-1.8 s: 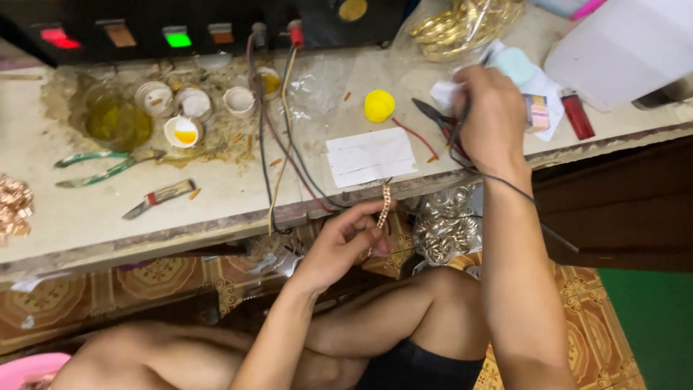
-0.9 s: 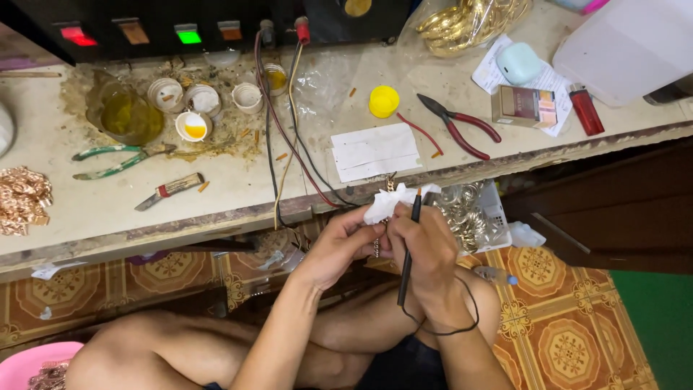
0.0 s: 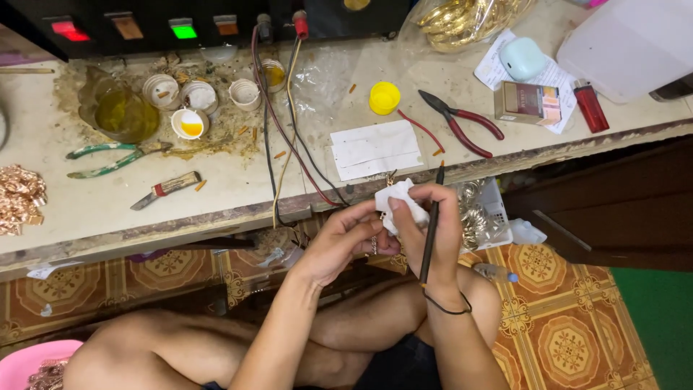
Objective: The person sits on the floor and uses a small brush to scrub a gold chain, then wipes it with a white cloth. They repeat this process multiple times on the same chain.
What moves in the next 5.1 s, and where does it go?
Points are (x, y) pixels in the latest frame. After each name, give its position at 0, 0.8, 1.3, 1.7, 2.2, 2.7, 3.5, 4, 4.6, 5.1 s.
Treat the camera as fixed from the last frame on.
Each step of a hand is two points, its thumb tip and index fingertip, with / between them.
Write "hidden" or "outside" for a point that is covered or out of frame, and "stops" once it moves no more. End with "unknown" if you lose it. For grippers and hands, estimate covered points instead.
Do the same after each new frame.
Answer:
gold link chain: (381, 217) (385, 215) (383, 218) (388, 204) (400, 193) (410, 184) (410, 186) (385, 206) (388, 201) (387, 196)
black corded brush pen: (431, 225) (442, 228) (429, 227) (532, 159) (382, 146) (226, 84) (230, 86) (492, 152) (473, 199) (472, 184)
crumpled white cloth: (398, 205) (406, 206) (400, 206) (509, 120) (481, 84) stops
left hand: (382, 226)/(394, 202) (380, 225)/(395, 201) (382, 227)/(395, 202) (380, 229)/(395, 195) (387, 225)/(400, 204) (388, 212)/(392, 201) (378, 209)/(379, 192) (383, 233)/(395, 193) (384, 231)/(393, 183) (375, 225)/(390, 185)
right hand: (392, 202)/(412, 196) (401, 196)/(427, 203) (395, 202)/(419, 208) (518, 106)/(538, 108) (331, 123)/(347, 104) (188, 94)/(208, 103) (191, 101)/(206, 105) (467, 139)/(444, 110) (423, 191)/(424, 184) (422, 179)/(423, 180)

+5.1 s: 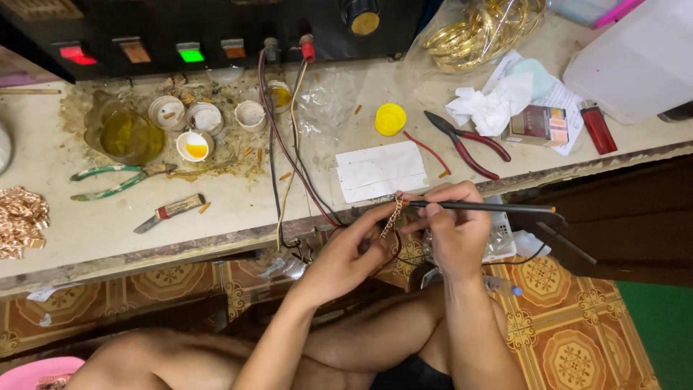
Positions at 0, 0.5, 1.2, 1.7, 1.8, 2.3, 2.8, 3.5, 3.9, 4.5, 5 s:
black corded brush pen: (481, 207) (477, 206) (478, 206) (482, 212) (482, 212) (481, 213) (482, 213) (479, 212) (480, 212) (482, 213) (485, 226)
right hand: (430, 201)/(430, 202) (426, 202)/(428, 204) (424, 202)/(426, 204) (425, 203)/(427, 206) (426, 204)/(428, 206) (425, 205)/(427, 207) (425, 204)/(427, 208) (423, 203)/(425, 205) (424, 202)/(425, 205) (427, 203)/(428, 207) (436, 217)/(437, 216)

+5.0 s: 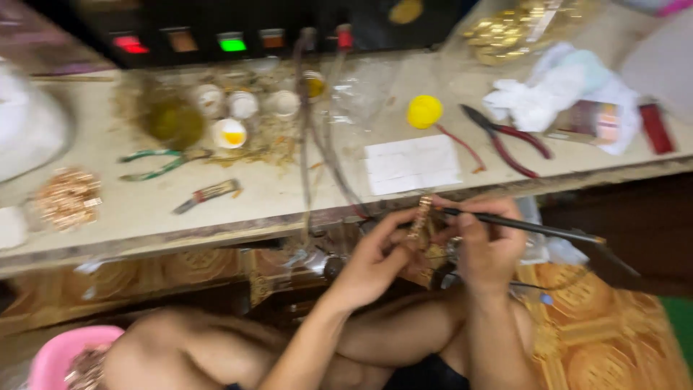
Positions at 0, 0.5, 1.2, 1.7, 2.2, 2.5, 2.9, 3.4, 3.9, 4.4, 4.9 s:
gold link chain: (420, 218) (427, 209) (436, 201) (422, 209) (419, 215) stops
black corded brush pen: (520, 225) (493, 160) (263, 100) (304, 115) (522, 234) (512, 233) (511, 230) stops
left hand: (413, 250)/(427, 209) (415, 250)/(427, 209) (412, 226)/(417, 202) (409, 240)/(421, 216) stops
right hand: (467, 213)/(468, 212) (429, 151)/(431, 137) (231, 128)/(240, 124) (257, 120)/(253, 110) (463, 224)/(463, 217) (452, 224)/(452, 221) (446, 222)/(447, 218) (443, 220)/(445, 218) stops

